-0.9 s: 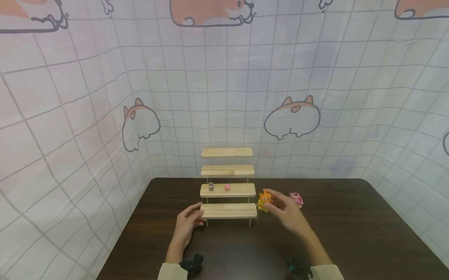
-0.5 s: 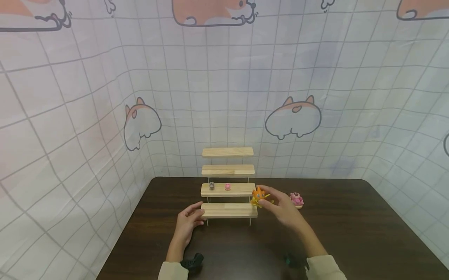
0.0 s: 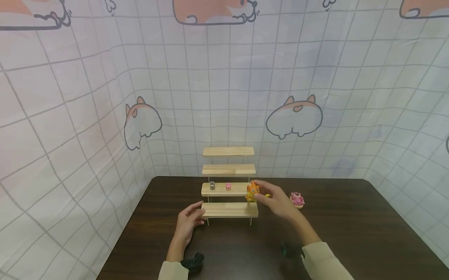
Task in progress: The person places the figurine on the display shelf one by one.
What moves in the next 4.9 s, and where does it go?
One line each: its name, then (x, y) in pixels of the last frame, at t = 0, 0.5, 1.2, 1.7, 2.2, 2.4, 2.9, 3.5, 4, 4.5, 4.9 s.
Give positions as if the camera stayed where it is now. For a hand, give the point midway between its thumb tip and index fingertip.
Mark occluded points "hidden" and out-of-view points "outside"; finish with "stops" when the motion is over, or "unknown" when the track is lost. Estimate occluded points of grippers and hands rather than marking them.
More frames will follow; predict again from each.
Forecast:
orange-haired figurine: (252, 191) (248, 185) stops
right hand: (251, 187) (246, 181) (245, 179) (245, 179) (245, 178) (249, 178) (278, 184) (302, 192) (297, 197) stops

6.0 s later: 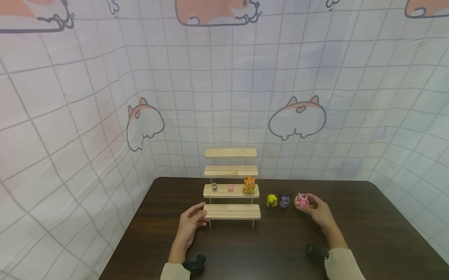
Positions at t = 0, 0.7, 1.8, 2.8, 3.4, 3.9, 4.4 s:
pink bear figurine on round base: (302, 201) (306, 201) (303, 187) (284, 187) (275, 189) (268, 191) (257, 196)
right hand: (299, 198) (302, 197) (301, 185) (281, 185) (273, 186) (265, 189) (255, 194)

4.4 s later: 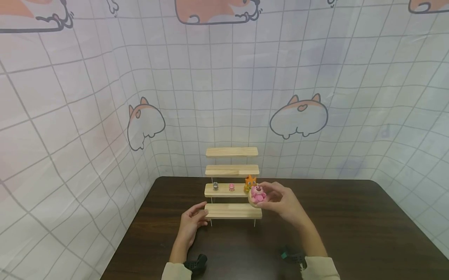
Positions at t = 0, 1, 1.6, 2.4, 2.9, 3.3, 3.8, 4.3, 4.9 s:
pink bear figurine on round base: (258, 195) (230, 212) (224, 210) (219, 208) stops
right hand: (256, 193) (228, 208) (223, 206) (219, 204) (219, 204) (219, 204) (219, 203) (220, 204) (235, 211)

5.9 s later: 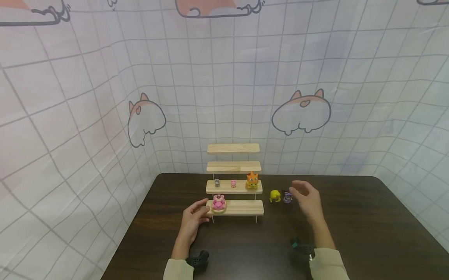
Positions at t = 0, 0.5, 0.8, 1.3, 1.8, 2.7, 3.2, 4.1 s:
purple figurine with black ears: (288, 197) (288, 197) (288, 197) (288, 196) (288, 196) (290, 192) (290, 189) (285, 186)

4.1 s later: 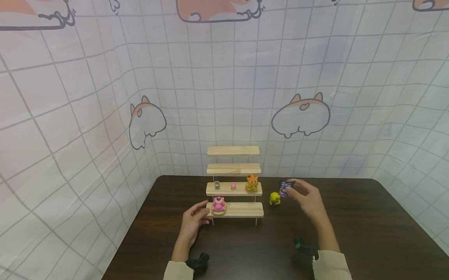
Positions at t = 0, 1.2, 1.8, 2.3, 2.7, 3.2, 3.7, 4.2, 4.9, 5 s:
purple figurine with black ears: (285, 188) (261, 193) (247, 199) (240, 204) (237, 205) stops
right hand: (283, 183) (260, 188) (247, 194) (240, 199) (237, 200) (237, 199) (236, 199) (236, 199) (243, 203) (246, 204)

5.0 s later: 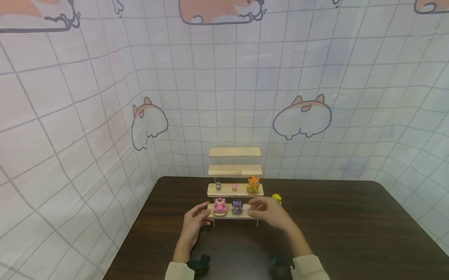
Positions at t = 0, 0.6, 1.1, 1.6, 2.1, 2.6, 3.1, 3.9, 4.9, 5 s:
right hand: (247, 205) (271, 193) (278, 190) (275, 193) (274, 195) (273, 197) (274, 198) (274, 196) (272, 191) (272, 191)

